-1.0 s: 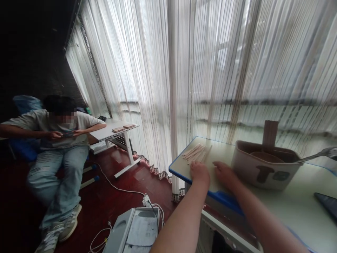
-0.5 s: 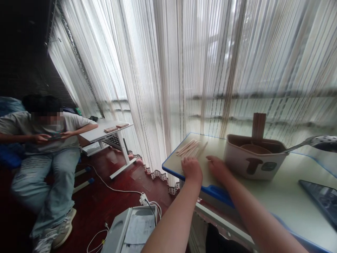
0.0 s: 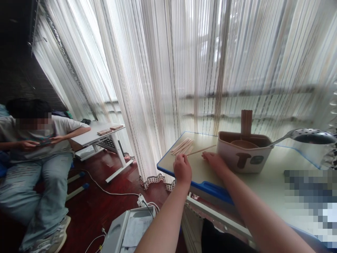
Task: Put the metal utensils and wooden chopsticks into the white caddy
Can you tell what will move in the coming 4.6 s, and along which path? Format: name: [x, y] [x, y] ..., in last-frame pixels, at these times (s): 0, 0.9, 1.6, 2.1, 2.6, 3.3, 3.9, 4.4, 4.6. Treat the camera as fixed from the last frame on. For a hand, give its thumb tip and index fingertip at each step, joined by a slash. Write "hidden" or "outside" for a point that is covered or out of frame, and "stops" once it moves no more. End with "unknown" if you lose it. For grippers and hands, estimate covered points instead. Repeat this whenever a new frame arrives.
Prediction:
dark wooden chopstick: [201, 150] [200, 152] [203, 144] [205, 143] [207, 142] [210, 142] [239, 97] [276, 95] [279, 97]
left hand: [185, 156]/[186, 157] [188, 162]/[187, 155] [193, 161]/[194, 159] [195, 162]/[195, 161] [195, 163]/[197, 159] [195, 160]/[198, 157] [241, 129]/[243, 129] [264, 123]/[265, 124] [262, 122]/[261, 123]
right hand: [204, 152]/[202, 155] [202, 151]/[201, 152] [203, 145]/[199, 146] [206, 143]/[202, 142] [207, 144]/[206, 144] [208, 145]/[206, 145] [245, 103]/[239, 98] [280, 96]/[274, 98] [280, 99]/[274, 100]

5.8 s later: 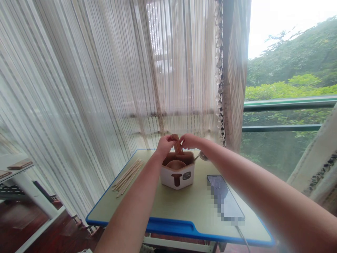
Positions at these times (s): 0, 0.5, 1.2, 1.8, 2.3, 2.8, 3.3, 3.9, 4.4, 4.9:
light wooden chopsticks: [129, 192] [129, 192] [129, 192] [129, 192] [129, 192] [129, 192] [129, 192] [129, 192] [136, 194] [137, 193]
left hand: [177, 142]/[178, 138] [180, 139]/[180, 136] [175, 140]/[174, 139] [177, 143]/[176, 143] [147, 156]/[147, 157] [123, 184]/[126, 181] [118, 182]/[118, 180] [115, 184]/[116, 180] [120, 184]/[122, 182] [120, 184]/[121, 183]
right hand: [181, 149]/[179, 147] [182, 145]/[180, 146] [181, 149]/[180, 148] [180, 150]/[180, 149] [178, 141]/[181, 139] unknown

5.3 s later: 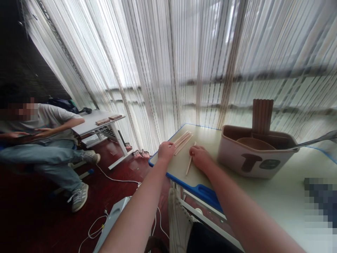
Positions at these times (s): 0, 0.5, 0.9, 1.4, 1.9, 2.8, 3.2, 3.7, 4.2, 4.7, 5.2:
light wooden chopsticks: [191, 159] [190, 147] [193, 142] [195, 142] [198, 142] [194, 139] [216, 118] [279, 110] [270, 125] [276, 133] [273, 138]
left hand: [173, 145]/[173, 145] [168, 142]/[167, 139] [189, 152]/[188, 151] [190, 155]/[188, 156] [190, 155]/[191, 159] [191, 154]/[191, 156] [215, 140]/[217, 138] [265, 130]/[269, 132] [266, 141]/[265, 143] [269, 144]/[267, 144] [269, 144]/[273, 149]
right hand: [193, 154]/[190, 155] [193, 147]/[190, 146] [195, 144]/[190, 144] [198, 137]/[195, 138] [202, 133]/[196, 136] [197, 133]/[193, 136] [223, 111]/[215, 114] [297, 87]/[290, 102] [292, 109]/[284, 104] [299, 119]/[288, 122] outside/[311, 114]

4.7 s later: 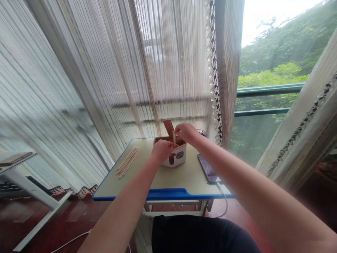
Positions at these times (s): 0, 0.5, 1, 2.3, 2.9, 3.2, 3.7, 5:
light wooden chopsticks: [174, 139] [175, 141] [169, 145] [161, 143] stops
light wooden chopsticks: hidden hidden hidden hidden hidden hidden [135, 159] [143, 157]
left hand: [173, 146]/[174, 146] [173, 147]/[176, 148] [168, 149]/[169, 147] [126, 165]/[127, 162] [129, 169]/[129, 167] [129, 169]/[128, 167] [125, 167]/[126, 166] [135, 171]/[134, 173]
right hand: [177, 132]/[175, 134] [182, 131]/[178, 130] [175, 137]/[170, 135] [143, 166]/[135, 165] [145, 164]/[142, 161] [146, 164]/[143, 162] [147, 164]/[143, 161] [143, 156]/[143, 155]

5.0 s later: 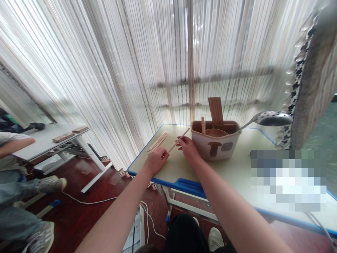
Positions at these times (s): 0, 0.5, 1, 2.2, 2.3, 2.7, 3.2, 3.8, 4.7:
light wooden chopsticks: [203, 126] [203, 126] hidden [213, 115] [211, 118] [209, 125] [202, 126] [200, 127] [202, 124]
light wooden chopsticks: [178, 141] [177, 143] [188, 108] [200, 127] [199, 127] [200, 128] [199, 128] [198, 127] [201, 125]
left hand: [168, 154]/[166, 156] [167, 154]/[166, 156] [183, 129]/[183, 131] [206, 123]/[206, 124] [206, 123]/[206, 124] [206, 115]/[202, 119] [202, 119]/[201, 122] [200, 121]/[200, 120] [163, 150]/[162, 145]
right hand: [178, 140]/[177, 138] [178, 139]/[177, 139] [184, 102]/[183, 106] [217, 122]/[217, 121] [215, 122]/[215, 123] [213, 125]/[212, 128] [207, 127]/[206, 129] [207, 126]/[205, 129] [197, 131]/[191, 124]

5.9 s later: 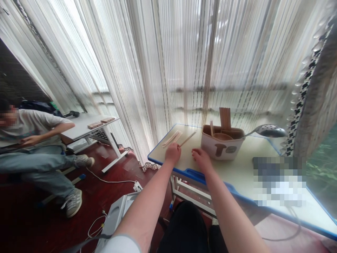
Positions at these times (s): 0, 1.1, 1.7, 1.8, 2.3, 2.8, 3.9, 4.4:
light wooden chopsticks: [187, 140] [196, 150] [200, 150] [201, 151] [202, 150] [200, 148] [222, 112] [221, 112]
left hand: [177, 147]/[178, 147] [182, 152]/[184, 154] [190, 155]/[188, 157] [190, 155]/[189, 154] [182, 152]/[185, 152] [182, 148]/[183, 150] [224, 97]/[221, 101] [227, 105]/[224, 107]
right hand: [194, 152]/[192, 150] [200, 150]/[199, 148] [203, 149]/[200, 147] [206, 148]/[204, 146] [219, 149]/[216, 146] [216, 149]/[226, 145] [225, 134]/[223, 142] [221, 131]/[220, 135]

